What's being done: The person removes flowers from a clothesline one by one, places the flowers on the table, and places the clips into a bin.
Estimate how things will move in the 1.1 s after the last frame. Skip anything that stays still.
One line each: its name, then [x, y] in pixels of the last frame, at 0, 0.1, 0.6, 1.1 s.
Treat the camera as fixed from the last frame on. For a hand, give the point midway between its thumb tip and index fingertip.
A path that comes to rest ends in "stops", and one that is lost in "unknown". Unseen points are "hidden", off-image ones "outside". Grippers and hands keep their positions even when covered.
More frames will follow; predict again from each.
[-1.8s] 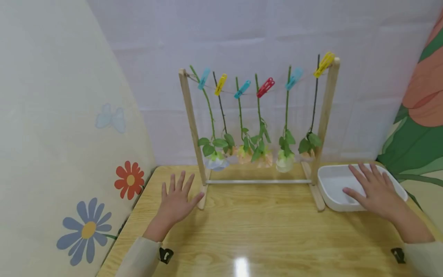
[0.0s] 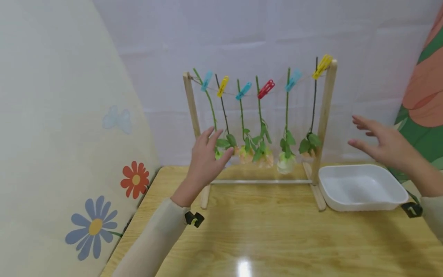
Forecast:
left hand: [213, 139] [217, 136] [236, 124] [265, 112]
right hand: [332, 128] [333, 123] [334, 97] [331, 73]

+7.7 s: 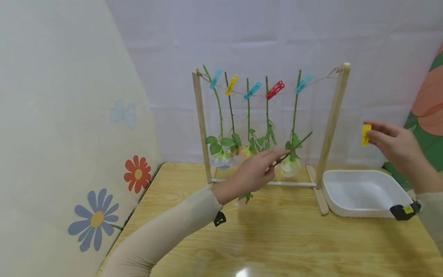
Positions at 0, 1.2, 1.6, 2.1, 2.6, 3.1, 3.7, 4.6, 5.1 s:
peach rose with dark stem: [271, 165] [266, 181] [264, 185] [256, 191] [252, 193] [252, 192] [252, 194] [252, 193] [253, 200]
yellow clothespin: [365, 135] hidden [362, 163] [361, 169] [361, 176] [359, 180] [355, 183] [352, 184] [344, 195]
left hand: [266, 159] [260, 177] [260, 181] [261, 187] [262, 190] [262, 190] [260, 192] [261, 193] [262, 196]

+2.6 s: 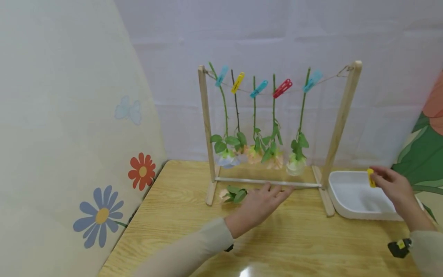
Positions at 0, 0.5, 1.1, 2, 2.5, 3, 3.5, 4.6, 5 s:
yellow clothespin: [371, 178] [369, 182] [364, 186] [360, 186] [353, 198] stops
left hand: [267, 190] [267, 190] [264, 193] [266, 193] [267, 196] [272, 189] [271, 180] [272, 158] [275, 148]
right hand: [350, 169] [349, 174] [345, 179] [343, 181] [344, 179] [344, 171] [346, 158] [345, 123] [341, 112]

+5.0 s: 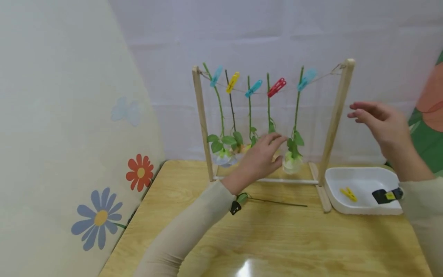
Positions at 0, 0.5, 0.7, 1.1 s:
left hand: [270, 147] [273, 135] [273, 130] [273, 124]
right hand: [336, 110] [333, 92] [327, 86] [318, 81]

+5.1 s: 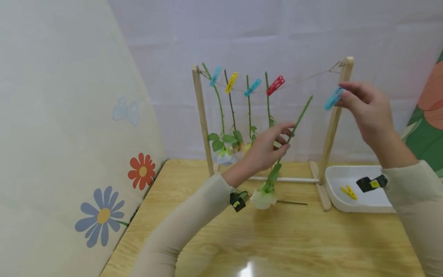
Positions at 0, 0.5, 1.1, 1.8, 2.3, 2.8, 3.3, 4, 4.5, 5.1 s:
white rose with green stem: hidden [272, 169] [263, 178] [258, 194] [256, 204] [256, 206] [256, 207] [255, 209] [255, 211] [254, 215]
light blue clothespin: hidden [342, 107] [347, 123] [359, 139] [360, 144] [363, 153] [362, 163] [361, 170] [363, 177] [358, 194]

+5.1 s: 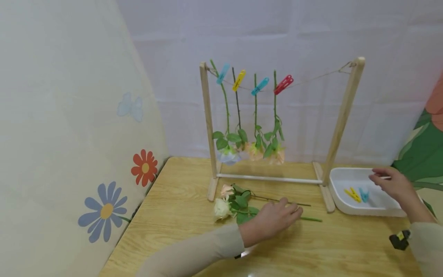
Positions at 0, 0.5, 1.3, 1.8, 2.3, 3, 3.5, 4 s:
left hand: [277, 210] [271, 203] [259, 181] [253, 167] [253, 154] [251, 140] [252, 131] [252, 124]
right hand: [355, 171] [343, 158] [332, 140] [325, 135] [320, 126] [313, 115] [310, 106] [307, 97]

